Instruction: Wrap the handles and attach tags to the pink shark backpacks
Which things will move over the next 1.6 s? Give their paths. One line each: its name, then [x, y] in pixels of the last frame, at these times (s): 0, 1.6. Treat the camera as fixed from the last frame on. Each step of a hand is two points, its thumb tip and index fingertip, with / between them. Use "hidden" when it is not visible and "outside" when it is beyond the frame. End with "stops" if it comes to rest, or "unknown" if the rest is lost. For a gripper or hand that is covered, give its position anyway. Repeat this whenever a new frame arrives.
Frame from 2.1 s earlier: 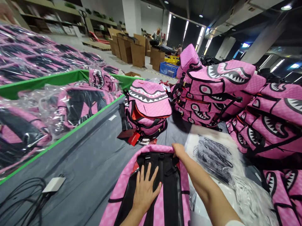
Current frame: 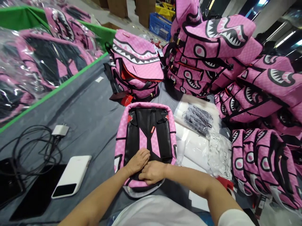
pink shark backpack: [146, 146] [227, 154]
left hand: [146, 158]/[149, 156] [210, 158]/[203, 154]
right hand: [143, 183]/[143, 180] [276, 185]/[268, 187]

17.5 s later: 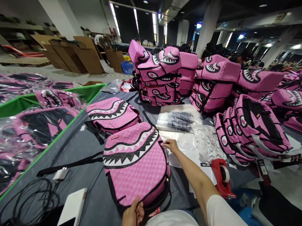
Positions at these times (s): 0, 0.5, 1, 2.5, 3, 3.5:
pink shark backpack: [136, 164] [136, 163] [136, 160] hidden hidden [78, 167]
white wrapping paper sheet: [204, 178] [204, 178] [204, 178] [204, 178] [201, 183] [172, 180]
left hand: [142, 196]/[142, 207] [160, 204]/[161, 200] [169, 178]/[170, 181] unknown
right hand: [162, 142]/[164, 145] [167, 162]/[165, 161] [171, 177]/[168, 175] [190, 186]/[191, 183] [196, 181]/[197, 182] [169, 178]/[171, 182]

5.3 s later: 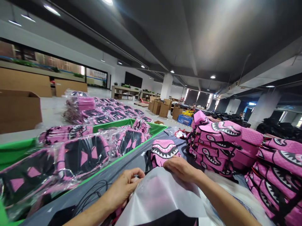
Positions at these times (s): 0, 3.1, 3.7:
pink shark backpack: [158, 204] outside outside
white wrapping paper sheet: [163, 200] outside outside
left hand: [152, 179]/[144, 183] outside outside/[186, 216]
right hand: [169, 166]/[162, 171] outside outside

